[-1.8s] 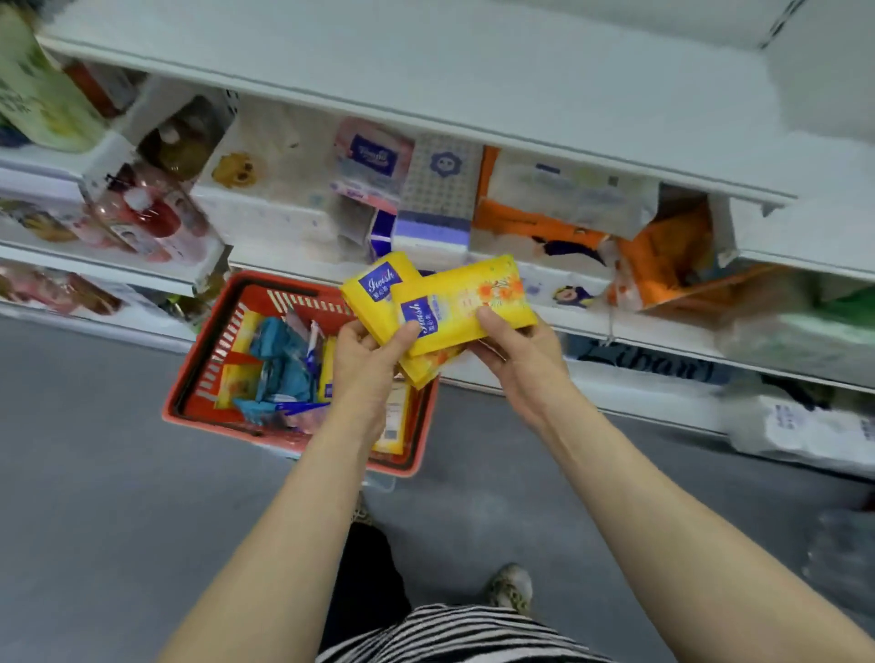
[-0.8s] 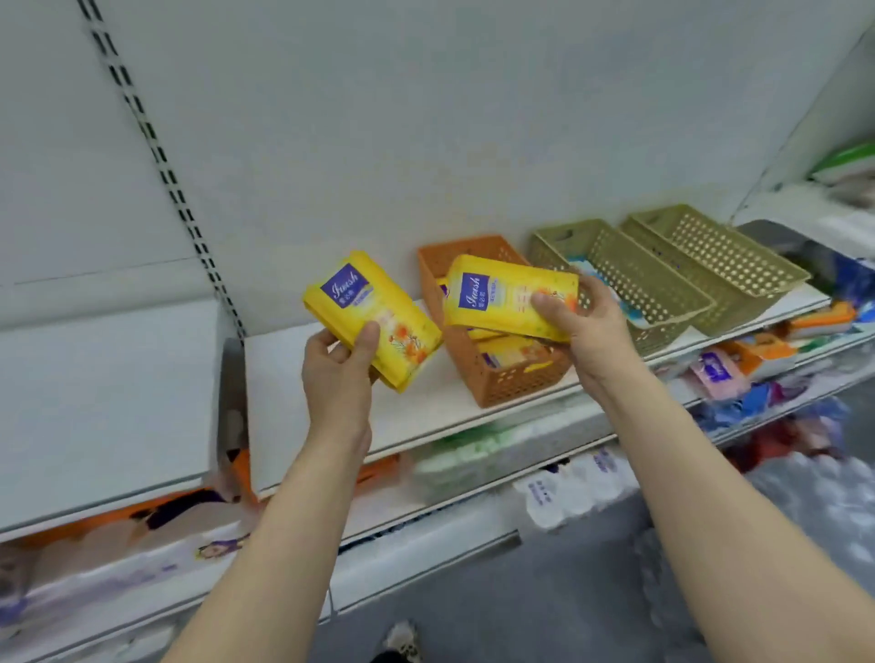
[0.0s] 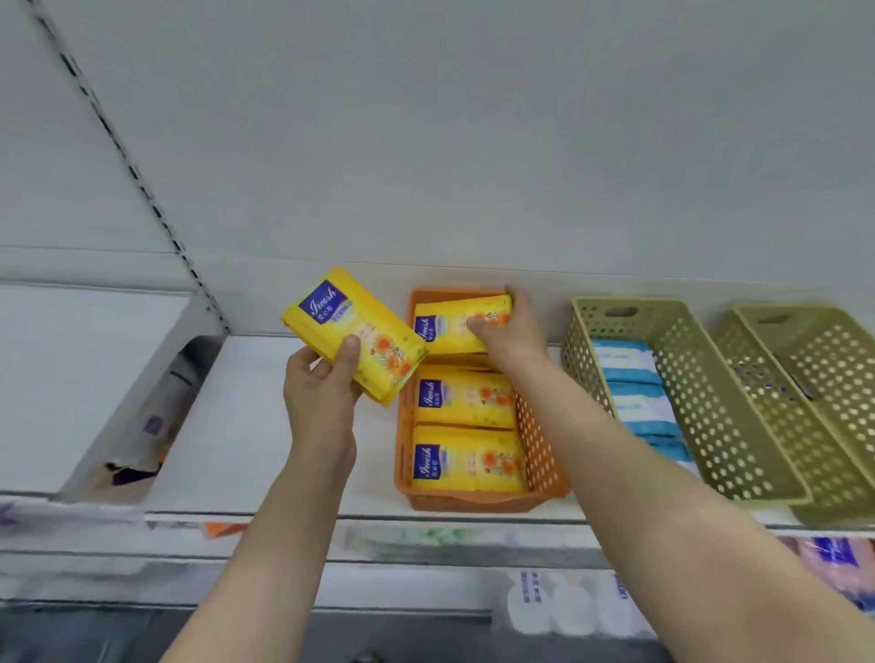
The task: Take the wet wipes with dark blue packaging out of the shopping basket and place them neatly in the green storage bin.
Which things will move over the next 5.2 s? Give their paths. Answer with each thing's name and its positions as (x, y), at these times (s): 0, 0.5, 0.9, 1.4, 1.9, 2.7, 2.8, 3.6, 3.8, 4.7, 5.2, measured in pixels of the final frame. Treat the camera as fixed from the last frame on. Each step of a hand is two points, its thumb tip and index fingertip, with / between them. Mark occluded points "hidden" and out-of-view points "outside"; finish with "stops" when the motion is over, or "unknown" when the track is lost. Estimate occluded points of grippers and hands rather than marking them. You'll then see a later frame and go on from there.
yellow wet wipes pack: (354, 335) (344, 323) (438, 307) (463, 384) stops
left hand: (351, 338)/(334, 337) (343, 326)/(327, 323) (409, 326)/(395, 320) (407, 361)/(414, 353) (410, 363)/(415, 351) (359, 362)/(333, 322) (287, 366)/(260, 311) outside outside outside outside
right hand: (470, 317)/(507, 285) (459, 338)/(467, 329) (456, 302)/(459, 292) (458, 367)/(462, 347) (441, 347)/(457, 312) (443, 330)/(452, 307) (418, 310)/(422, 275) outside outside outside outside

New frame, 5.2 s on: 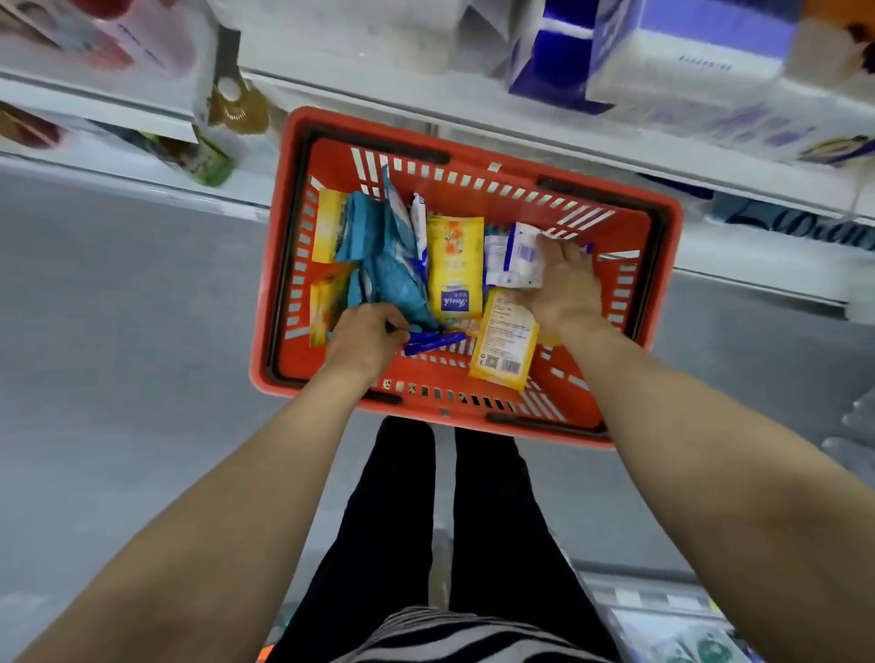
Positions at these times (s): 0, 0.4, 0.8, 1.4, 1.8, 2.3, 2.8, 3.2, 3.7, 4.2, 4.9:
dark blue and white alcohol wipes pack: (435, 339) (435, 339) (435, 339) (428, 335) (454, 287) (596, 320) outside hidden hidden hidden hidden
dark blue and white alcohol wipes pack: (435, 346) (435, 346) (432, 344) (429, 341) (501, 306) (603, 299) outside outside hidden hidden hidden
dark blue and white alcohol wipes pack: (528, 257) (512, 275) (472, 293) (355, 295) (344, 282) (490, 305) outside outside outside outside outside
dark blue and white alcohol wipes pack: (498, 258) (501, 251) (489, 251) (361, 256) (348, 232) (511, 196) outside outside hidden hidden hidden
left hand: (403, 332)/(406, 326) (406, 311)/(398, 309) (441, 276)/(430, 272) (351, 275)/(346, 264) (339, 264)/(344, 251) (540, 283)/(528, 248) outside outside unknown
right hand: (508, 296)/(544, 241) (507, 273)/(533, 236) (474, 274)/(485, 270) (424, 352)/(428, 330) (510, 267)/(518, 269) (605, 213)/(598, 230) outside unknown

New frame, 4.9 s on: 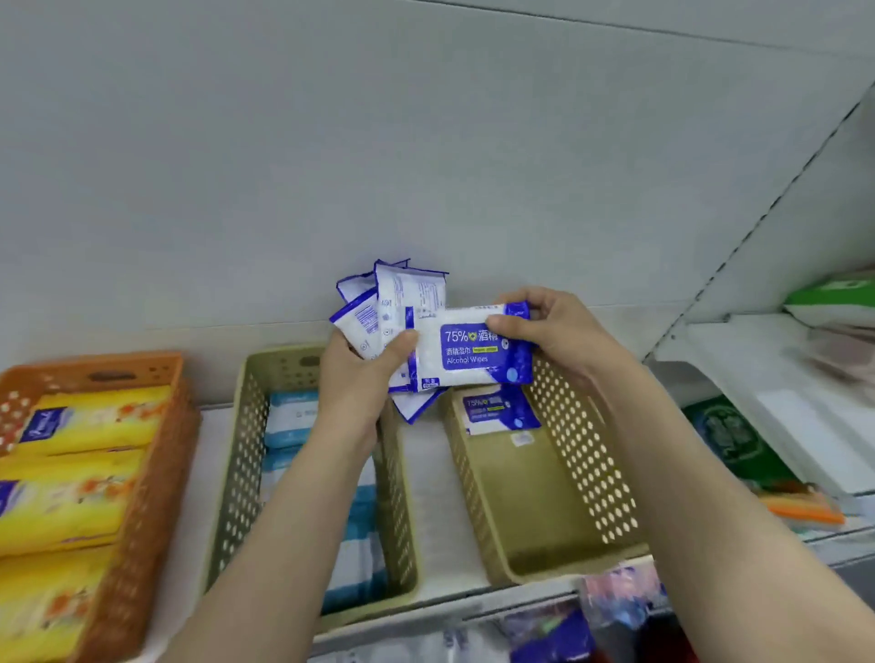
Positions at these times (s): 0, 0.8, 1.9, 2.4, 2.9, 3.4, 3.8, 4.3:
dark blue and white alcohol wipes pack: (470, 346) (513, 463) (556, 472) stops
dark blue and white alcohol wipes pack: (410, 308) (439, 356) (474, 372) (497, 383) (497, 354) (546, 457) (542, 520) (542, 520)
dark blue and white alcohol wipes pack: (376, 344) (441, 393) (458, 400) (461, 402) (477, 414) (455, 407) (468, 410) (552, 344)
dark blue and white alcohol wipes pack: (366, 287) (369, 325) (419, 311) (423, 320) (424, 320) (401, 335) (415, 336) (433, 363)
left hand: (413, 336)/(388, 316) (422, 361)/(394, 348) (452, 354)/(441, 338) (459, 366)/(443, 349) (463, 369)/(443, 348) (426, 363)/(412, 348) (438, 366)/(420, 353) (432, 366)/(430, 356)
right hand: (488, 324)/(494, 311) (506, 440)/(528, 438) (457, 363)/(470, 332) (482, 368)/(490, 341) (504, 348)/(513, 329) (531, 445)/(540, 416) (506, 478)/(526, 458) (522, 330)/(532, 333)

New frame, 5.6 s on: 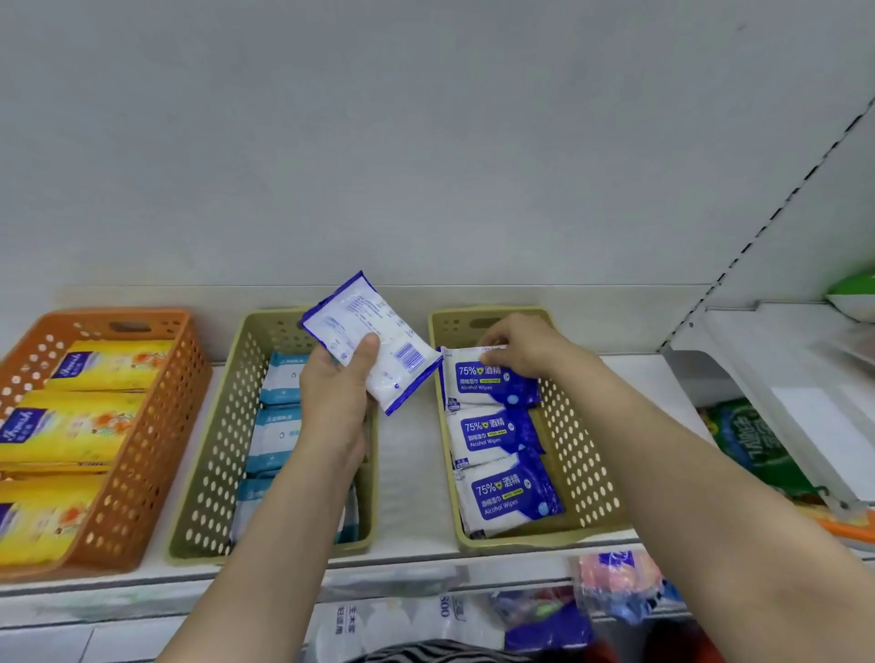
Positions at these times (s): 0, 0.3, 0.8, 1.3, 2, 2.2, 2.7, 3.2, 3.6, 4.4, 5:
dark blue and white alcohol wipes pack: (370, 342) (372, 338) (458, 330) (477, 341) (479, 344) (493, 369) (497, 399) (483, 428) stops
left hand: (374, 338)/(368, 327) (375, 335)/(368, 323) (447, 331)/(445, 327) (443, 339)/(447, 332) (451, 338)/(449, 322) (471, 341)/(482, 331) (454, 384)/(449, 359) (445, 386)/(446, 358) (449, 386)/(443, 358) (450, 392)/(442, 360) (445, 388)/(439, 357)
right hand: (482, 355)/(480, 347) (473, 360)/(478, 349) (468, 324)/(468, 316) (502, 324)/(517, 290) (495, 333)/(527, 303) (495, 339)/(499, 308) (494, 372)/(509, 365) (472, 430)/(474, 398) (478, 468)/(492, 449) (455, 408)/(479, 363) (467, 401)/(489, 361)

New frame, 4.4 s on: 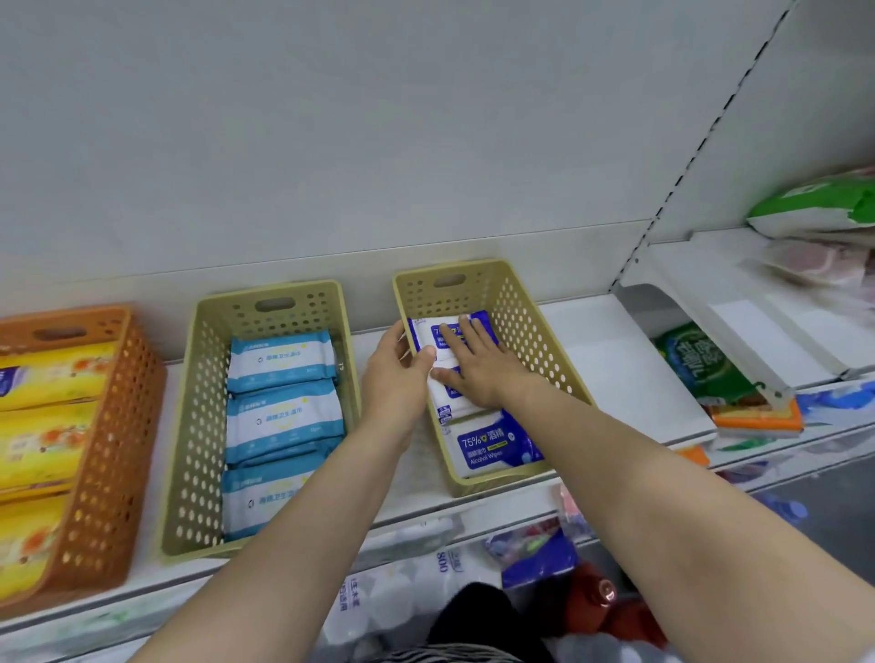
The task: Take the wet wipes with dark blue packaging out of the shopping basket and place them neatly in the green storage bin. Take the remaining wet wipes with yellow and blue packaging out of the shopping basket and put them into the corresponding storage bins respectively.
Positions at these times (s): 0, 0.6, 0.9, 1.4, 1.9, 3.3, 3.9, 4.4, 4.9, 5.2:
left hand: (427, 350)/(414, 321) (421, 346)/(411, 317) (412, 346)/(392, 317) (409, 338)/(399, 310) (366, 312)/(328, 269) unknown
right hand: (432, 368)/(448, 322) (442, 360)/(457, 319) (439, 358)/(448, 319) (437, 357)/(446, 318) (423, 281)/(418, 265) unknown

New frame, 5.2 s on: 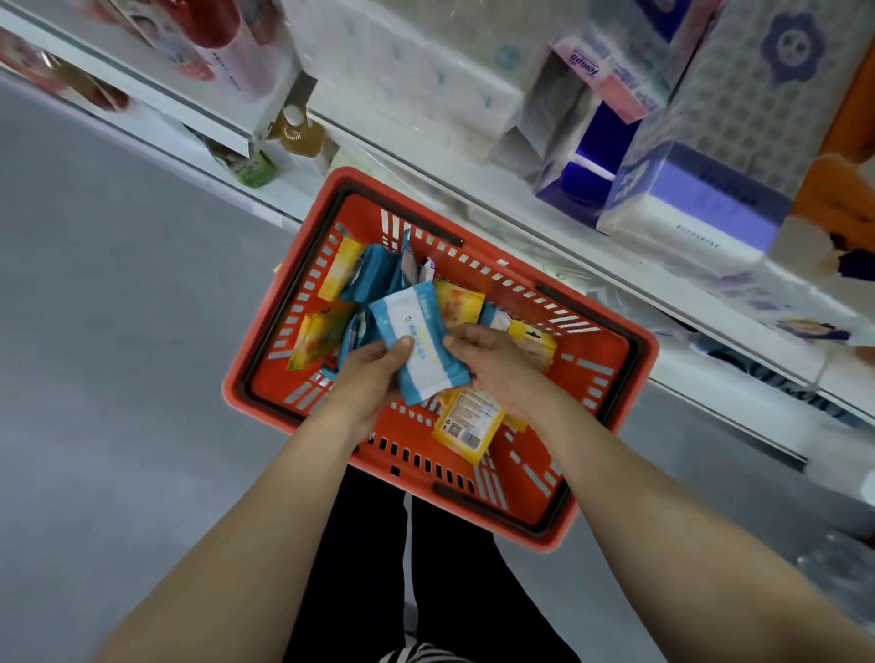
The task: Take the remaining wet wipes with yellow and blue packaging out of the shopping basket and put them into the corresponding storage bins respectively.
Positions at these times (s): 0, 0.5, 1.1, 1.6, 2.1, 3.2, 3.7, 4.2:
light blue wet wipes pack: (418, 342) (347, 341) (378, 352) (468, 330) outside hidden outside outside
light blue wet wipes pack: (403, 267) (402, 286) (396, 393) (527, 511) outside hidden outside outside
light blue wet wipes pack: (410, 260) (410, 275) (477, 354) (754, 492) outside hidden outside outside
dark blue and white alcohol wipes pack: (428, 271) (426, 275) (420, 414) (459, 460) outside hidden outside outside
left hand: (409, 339)/(417, 341) (332, 341)/(333, 333) (380, 348)/(401, 340) (516, 411)/(507, 353) outside outside outside outside
right hand: (442, 341)/(437, 345) (404, 293)/(425, 278) (451, 368)/(462, 329) (749, 434)/(717, 398) outside unknown

